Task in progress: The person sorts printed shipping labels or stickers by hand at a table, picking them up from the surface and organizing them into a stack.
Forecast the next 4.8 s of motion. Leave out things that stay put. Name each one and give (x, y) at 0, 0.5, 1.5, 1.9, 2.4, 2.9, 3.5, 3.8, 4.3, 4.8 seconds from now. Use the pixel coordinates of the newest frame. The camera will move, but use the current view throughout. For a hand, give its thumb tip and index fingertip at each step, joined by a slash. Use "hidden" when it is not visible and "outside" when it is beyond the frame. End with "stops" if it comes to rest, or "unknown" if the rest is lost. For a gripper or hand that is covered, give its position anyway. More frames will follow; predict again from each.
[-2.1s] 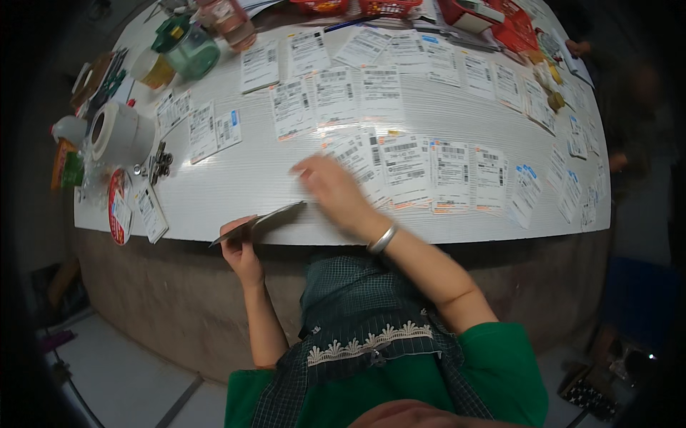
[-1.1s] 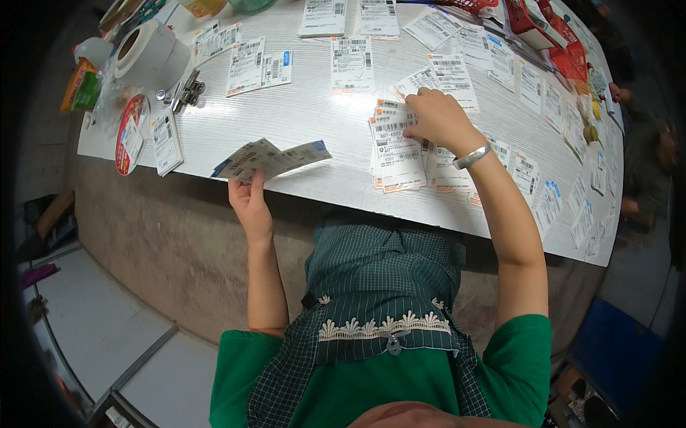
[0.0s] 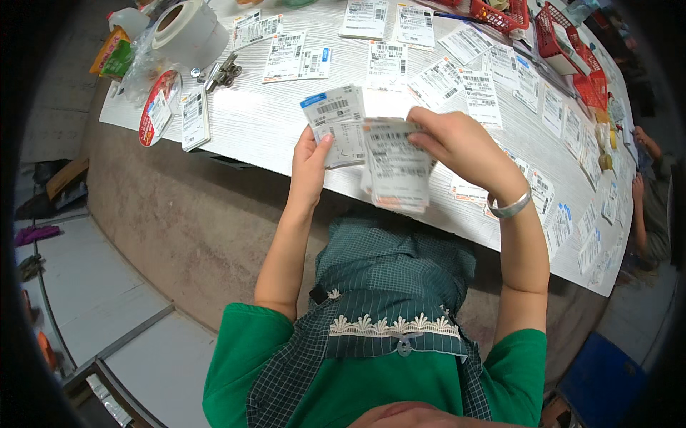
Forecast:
stack of shipping labels: (337, 128) (347, 137) (342, 128) (378, 137) (394, 161) (391, 150) (435, 150) (463, 163) (450, 164) (468, 158)
small pile of orange-marked labels: (467, 186) (467, 186) (462, 172) (423, 154) hidden hidden hidden hidden hidden hidden
small pile of shipping labels: (517, 168) (517, 168) (517, 168) (517, 168) (517, 168) (500, 192) (494, 205) (511, 175) hidden hidden
small pile of orange-marked labels: (540, 195) (540, 195) (540, 195) (540, 195) (540, 195) (540, 195) (540, 195) (540, 195) (522, 213) (497, 184)
left hand: (331, 135)/(334, 121) (329, 144)/(330, 127) (336, 143)/(326, 123) (374, 151)/(372, 129) (375, 171)/(374, 148) (379, 161)/(371, 136) (424, 154)/(422, 134) (457, 170)/(455, 150) (439, 170)/(439, 158) (461, 170)/(457, 152)
right hand: (416, 137)/(418, 129) (401, 137)/(403, 90) (479, 159)/(485, 149) (450, 160)/(449, 163) (413, 179)/(425, 146) (511, 184)/(516, 164) (498, 192)/(501, 185) (509, 171)/(509, 161) (532, 211)/(541, 198) (503, 194)/(504, 196)

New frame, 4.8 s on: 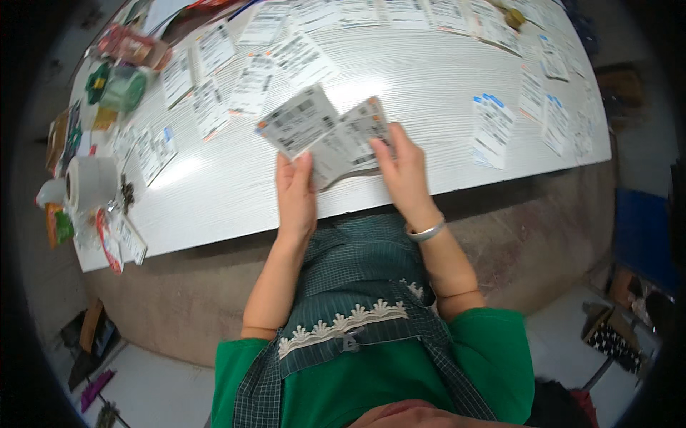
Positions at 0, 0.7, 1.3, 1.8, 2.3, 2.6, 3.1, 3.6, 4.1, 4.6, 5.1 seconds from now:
stack of shipping labels: (311, 134) (305, 150) (314, 148) (285, 161) (305, 173) (302, 168) (284, 184) (205, 195) (177, 203) (195, 179) (185, 195)
small pile of blue-marked labels: (492, 129) (478, 142) (345, 176) hidden hidden hidden hidden hidden hidden hidden hidden
small pile of orange-marked labels: (210, 108) (210, 108) (210, 108) (210, 108) (210, 108) (210, 108) (210, 108) (210, 108) (214, 124) (225, 174) hidden
left hand: (306, 154)/(300, 135) (291, 164)/(280, 145) (308, 162)/(306, 139) (273, 178)/(270, 158) (300, 183)/(290, 163) (293, 180)/(289, 166) (267, 208)/(271, 190) (201, 211)/(199, 200) (178, 219)/(177, 207) (196, 200)/(198, 186) (180, 216)/(175, 204)
right hand: (373, 141)/(380, 141) (489, 132)/(485, 107) (346, 155)/(345, 144) (327, 162)/(306, 124) (334, 162)/(319, 144) (332, 163)/(313, 152) (292, 186)/(280, 179) (206, 113)/(215, 114) (202, 95)/(198, 90) (221, 145)/(225, 141) (262, 78)/(268, 57)

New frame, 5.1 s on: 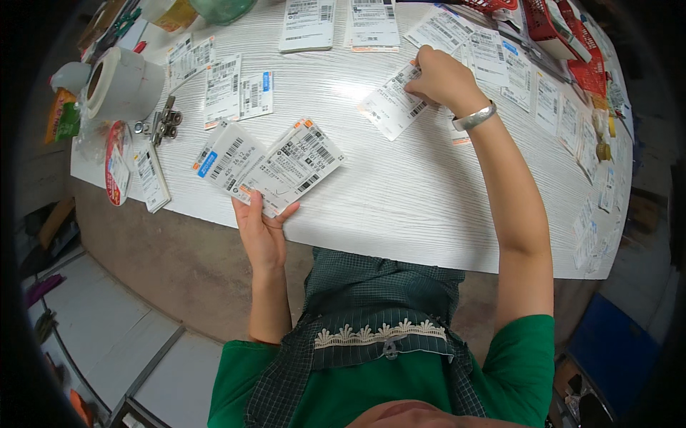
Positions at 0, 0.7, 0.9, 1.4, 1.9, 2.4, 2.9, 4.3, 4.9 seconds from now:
stack of shipping labels: (266, 168) (273, 170) (327, 169) (321, 171) (307, 161) (383, 145) (409, 193) (416, 212) (410, 209)
small pile of orange-marked labels: (394, 102) (399, 113) (365, 183) hidden hidden hidden hidden hidden hidden
small pile of orange-marked labels: (459, 128) (459, 128) (459, 128) (457, 103) (448, 102) (409, 170) hidden hidden hidden
left hand: (253, 192)/(244, 171) (259, 194)/(258, 175) (325, 191)/(325, 169) (305, 194)/(301, 171) (296, 184)/(290, 159) (374, 178)/(373, 156) (387, 194)/(395, 170) (380, 212)/(390, 195) (390, 209)/(396, 194)
right hand: (411, 88)/(424, 69) (420, 58)/(407, 55) (335, 148)/(342, 138) (461, 77)/(460, 58) (458, 86)/(459, 72) (449, 183)/(451, 180) (443, 208)/(452, 185) (439, 215)/(459, 187) (412, 237)/(422, 206)

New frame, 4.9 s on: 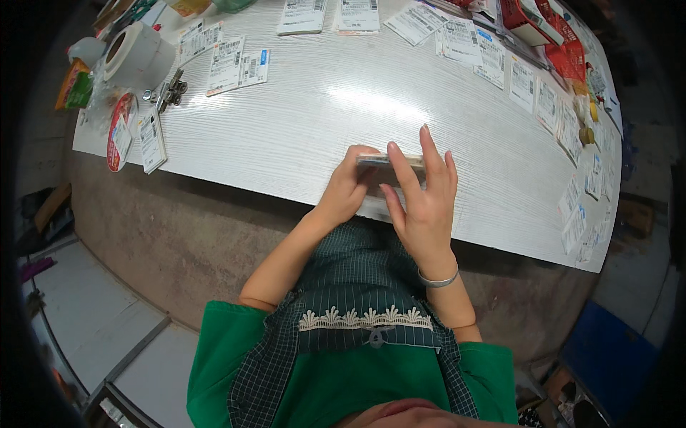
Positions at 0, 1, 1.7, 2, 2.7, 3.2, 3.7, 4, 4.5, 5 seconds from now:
stack of shipping labels: (386, 164) (374, 199) (312, 177) (301, 169) (273, 139) (252, 141) (242, 140) (223, 154) (182, 183) (187, 183)
shipping label with orange logo: hidden hidden hidden hidden hidden hidden hidden (227, 173) (230, 145) (236, 75)
left hand: (370, 171)/(375, 155) (349, 199)/(354, 184) (285, 191)/(282, 175) (272, 184)/(270, 175) (258, 162)/(272, 151) (246, 161)/(258, 146) (235, 159)/(253, 143) (227, 174)/(231, 159) (190, 196)/(187, 185) (187, 199)/(183, 189)
right hand: (387, 187)/(392, 147) (403, 208)/(396, 187) (326, 189)/(334, 183) (307, 179)/(316, 175) (292, 140)/(294, 125) (280, 148)/(262, 122) (274, 158)/(260, 149) (276, 156)/(260, 145) (278, 117)/(274, 115) (274, 56)/(277, 58)

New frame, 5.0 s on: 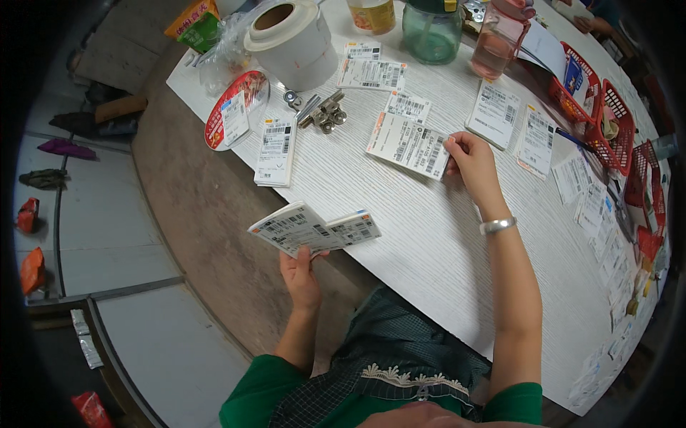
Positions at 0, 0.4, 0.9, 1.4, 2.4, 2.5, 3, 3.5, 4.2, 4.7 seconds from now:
stack of shipping labels: (309, 230) (358, 171) (406, 121) (406, 130) stops
label stack with yellow logo: (275, 151) (275, 151) (275, 151) (264, 163) (291, 148) (343, 178) (509, 339) (499, 336) (496, 331) (485, 317)
shipping label with yellow logo: hidden hidden hidden hidden hidden hidden (518, 357) (510, 357) (539, 356) (542, 360)
shipping label with yellow logo: hidden hidden hidden hidden hidden hidden hidden hidden (507, 344) (522, 326)
left hand: (302, 247)/(298, 231) (343, 189)/(342, 167) (390, 130)/(395, 123) (300, 135)/(298, 126) (289, 167)/(276, 149) (336, 203)/(329, 174) (486, 357)/(492, 334) (483, 362)/(490, 343) (484, 358)/(489, 340) (476, 348)/(480, 330)
right hand: (449, 144)/(447, 145) (460, 165)/(465, 152) (414, 185)/(416, 158) (415, 183)/(417, 158) (509, 333)/(514, 318) (504, 336)/(506, 323) (505, 358)/(504, 352) (502, 363)/(505, 361) (525, 360)/(528, 366) (519, 342)/(522, 347)

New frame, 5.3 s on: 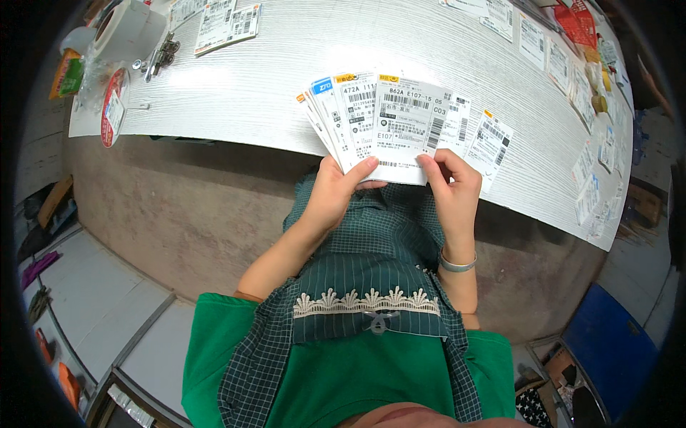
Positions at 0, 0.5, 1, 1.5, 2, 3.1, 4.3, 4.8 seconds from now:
label stack with yellow logo: (354, 124) (368, 125) (363, 124) (331, 115) (309, 115) (302, 126) (338, 127) (385, 103)
shipping label with yellow logo: (408, 128) (444, 123) (452, 117) stops
shipping label with yellow logo: hidden (386, 127) (402, 129) (422, 103) (392, 100) hidden hidden hidden
shipping label with yellow logo: hidden hidden hidden (346, 113) (350, 114) (397, 108) (418, 110) (418, 110)
shipping label with yellow logo: hidden hidden hidden hidden hidden (315, 123) (436, 121) (519, 174)
left hand: (374, 160)/(375, 143) (378, 161)/(378, 142) (380, 166)/(379, 146) (350, 153)/(352, 138) (333, 150)/(330, 130) (321, 161)/(321, 144) (353, 166)/(355, 148) (390, 149)/(386, 132)
right hand: (421, 159)/(429, 167) (448, 149)/(461, 159) (418, 162)/(425, 166) (416, 137)/(427, 152) (374, 145)/(389, 149) (408, 133)/(423, 143) (436, 158)/(432, 165) (515, 198)/(514, 211)

